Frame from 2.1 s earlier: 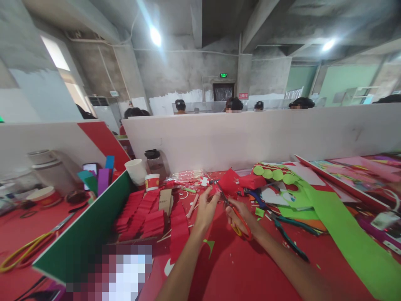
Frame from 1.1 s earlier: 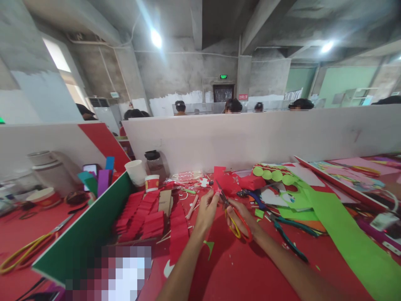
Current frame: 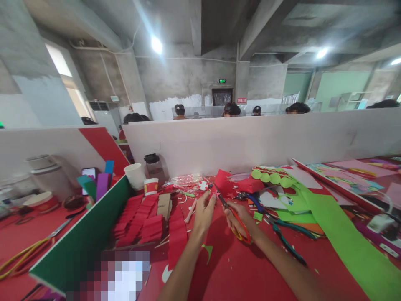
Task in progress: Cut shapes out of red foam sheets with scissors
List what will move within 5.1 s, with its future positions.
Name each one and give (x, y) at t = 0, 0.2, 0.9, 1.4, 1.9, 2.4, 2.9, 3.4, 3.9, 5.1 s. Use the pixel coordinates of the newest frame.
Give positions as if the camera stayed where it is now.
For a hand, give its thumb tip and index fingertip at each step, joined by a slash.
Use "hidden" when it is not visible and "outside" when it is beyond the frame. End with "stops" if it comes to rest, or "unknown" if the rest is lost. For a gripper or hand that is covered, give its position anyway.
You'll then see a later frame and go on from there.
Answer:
right hand: (223, 210)/(222, 216) (223, 210)/(223, 214) (224, 212)/(225, 217) (225, 212)/(226, 217) (224, 210)/(227, 217) (224, 212)/(227, 216) (224, 211)/(226, 217) (224, 211)/(227, 218) (222, 213)/(228, 217) (231, 208)/(231, 216)

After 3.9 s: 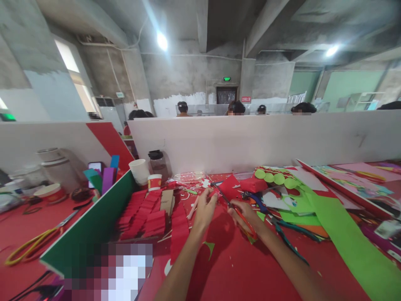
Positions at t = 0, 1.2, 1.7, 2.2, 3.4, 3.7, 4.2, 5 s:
scissors with red and yellow handles: (236, 211) (240, 212) (254, 214) (257, 206) (258, 204) (257, 204) (258, 203) (244, 212)
red foam piece: (227, 186) (229, 186) (238, 207) (240, 206) (242, 201) (242, 201) (242, 200) (223, 186)
left hand: (218, 194)/(216, 197) (225, 195)/(223, 197) (240, 207)/(235, 208) (243, 214)/(241, 212) (245, 202)/(242, 208) (243, 200)/(241, 207) (242, 202)/(240, 208) (224, 190)/(224, 195)
right hand: (225, 211)/(230, 216) (234, 206)/(234, 215) (246, 205)/(250, 216) (246, 207)/(250, 201) (247, 204)/(252, 198) (246, 205)/(251, 199) (246, 204)/(250, 198) (237, 214)/(237, 214)

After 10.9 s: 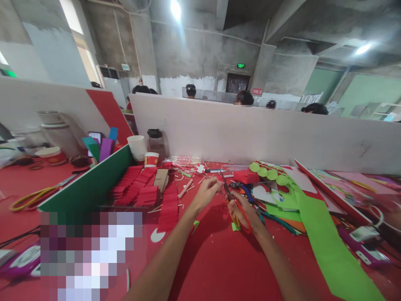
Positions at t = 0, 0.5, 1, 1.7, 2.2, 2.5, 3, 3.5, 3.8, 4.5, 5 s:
scissors with red and yellow handles: (233, 203) (232, 202) (233, 202) (237, 198) (243, 193) (243, 194) (245, 193) (241, 193) (232, 199) stops
red foam piece: (222, 184) (223, 183) (224, 183) (226, 186) (230, 192) (231, 191) (232, 191) (225, 184) (218, 178) stops
left hand: (222, 183)/(220, 193) (224, 183)/(221, 192) (225, 182)/(221, 193) (226, 186)/(223, 195) (229, 198)/(227, 198) (231, 192)/(228, 196) (234, 193)/(230, 197) (226, 183)/(224, 189) (222, 177)/(220, 183) (222, 178)/(218, 185) (221, 181)/(218, 186)
right hand: (229, 201)/(224, 202) (228, 199)/(224, 201) (227, 198)/(226, 204) (229, 194)/(231, 196) (231, 195)/(237, 190) (232, 194)/(237, 189) (234, 194)/(239, 189) (231, 194)/(234, 189) (222, 200)/(226, 196) (221, 202)/(223, 201) (223, 198)/(223, 200)

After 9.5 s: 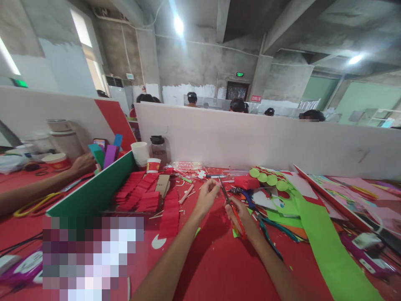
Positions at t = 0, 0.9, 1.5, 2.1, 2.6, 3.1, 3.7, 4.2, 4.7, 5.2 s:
scissors with red and yellow handles: (230, 205) (231, 205) (231, 206) (231, 206) (232, 206) (231, 206) (231, 206) (233, 205) (243, 201) (244, 199)
red foam piece: (220, 185) (221, 186) (222, 187) (222, 187) (222, 187) (222, 186) (222, 188) (225, 189) (232, 197) (232, 196)
left hand: (222, 184)/(218, 190) (224, 185)/(220, 190) (223, 187)/(221, 191) (224, 186)/(221, 194) (224, 186)/(221, 195) (224, 186)/(221, 194) (223, 187)/(221, 195) (224, 189)/(222, 197) (234, 201)/(231, 208) (232, 200)/(230, 203)
right hand: (224, 204)/(225, 209) (225, 204)/(225, 208) (225, 203)/(224, 208) (226, 203)/(225, 208) (226, 203)/(225, 209) (226, 204)/(226, 209) (225, 204)/(225, 208) (226, 203)/(227, 206) (233, 199)/(239, 193) (234, 198)/(239, 194)

